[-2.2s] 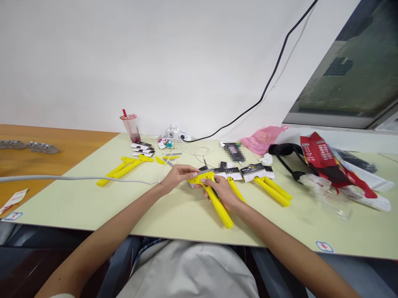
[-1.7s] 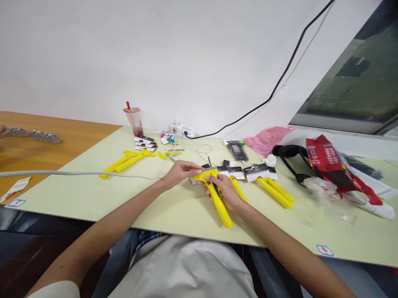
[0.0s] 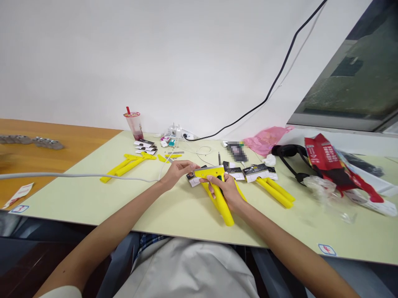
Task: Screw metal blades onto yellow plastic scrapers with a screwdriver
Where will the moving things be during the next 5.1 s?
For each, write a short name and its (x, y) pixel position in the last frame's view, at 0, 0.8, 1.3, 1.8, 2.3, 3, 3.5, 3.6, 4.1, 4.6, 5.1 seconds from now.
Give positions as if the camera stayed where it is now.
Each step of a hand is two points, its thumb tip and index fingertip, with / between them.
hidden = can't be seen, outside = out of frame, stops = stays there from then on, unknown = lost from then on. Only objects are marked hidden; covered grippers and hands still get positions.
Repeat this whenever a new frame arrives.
yellow and black screwdriver: (221, 174) (222, 172) (226, 172) (232, 170) (223, 171) (221, 172) (220, 173) (219, 173) stops
metal scraper blade: (208, 168) (208, 166) (208, 165) (214, 161) (206, 165) (204, 168) (207, 169) (206, 169) (203, 170) stops
left hand: (196, 165)/(198, 169) (201, 171)/(197, 170) (200, 170)/(197, 171) (177, 157)/(176, 156) (185, 163)/(186, 163) (194, 162)/(192, 164) (201, 175)/(200, 174) (201, 177)/(201, 172) (183, 161)/(183, 162) (181, 162)/(181, 162) (184, 165)/(183, 165)
right hand: (207, 176)/(206, 179) (207, 172)/(215, 177) (208, 173)/(222, 178) (215, 168)/(227, 175) (208, 172)/(218, 178) (205, 175)/(217, 179) (204, 177)/(217, 179) (204, 177)/(216, 180) stops

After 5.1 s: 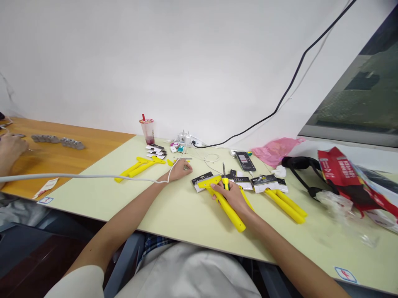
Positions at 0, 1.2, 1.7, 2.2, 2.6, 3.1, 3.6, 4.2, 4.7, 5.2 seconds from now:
left hand: (191, 170)/(191, 170) (214, 185)/(211, 182) (214, 186)/(212, 181) (214, 185)/(212, 185) (213, 185)/(212, 185) (214, 184)/(211, 185) (215, 182)/(212, 180) (213, 187)/(211, 186) (215, 185)/(212, 177) (212, 175)/(209, 177)
right hand: (211, 184)/(222, 190) (206, 191)/(219, 193) (206, 192)/(217, 193) (206, 190)/(217, 193) (206, 191)/(217, 193) (206, 191)/(217, 193) (206, 191)/(218, 192) (207, 190)/(218, 192) (207, 189)/(219, 193) (211, 183)/(223, 190)

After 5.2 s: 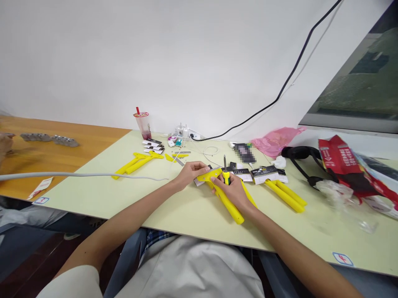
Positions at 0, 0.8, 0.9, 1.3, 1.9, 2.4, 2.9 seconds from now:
yellow plastic scraper: (223, 196) (223, 196) (223, 196) (222, 196) (232, 186) (237, 183) (230, 179)
yellow and black screwdriver: (226, 176) (226, 176) (227, 177) (227, 177) (244, 170) (249, 169) (244, 171)
metal scraper blade: (210, 171) (210, 170) (210, 170) (210, 170) (229, 157) (234, 154) (230, 151)
left hand: (211, 168)/(209, 171) (211, 171)/(207, 173) (211, 171)/(207, 173) (211, 171)/(207, 174) (223, 183)/(229, 163) (232, 182)/(241, 160) (229, 184)/(233, 156)
right hand: (211, 177)/(223, 183) (212, 177)/(224, 184) (212, 177)/(223, 183) (212, 178)/(222, 183) (229, 165)/(237, 175) (234, 162)/(243, 174) (228, 167)/(237, 177)

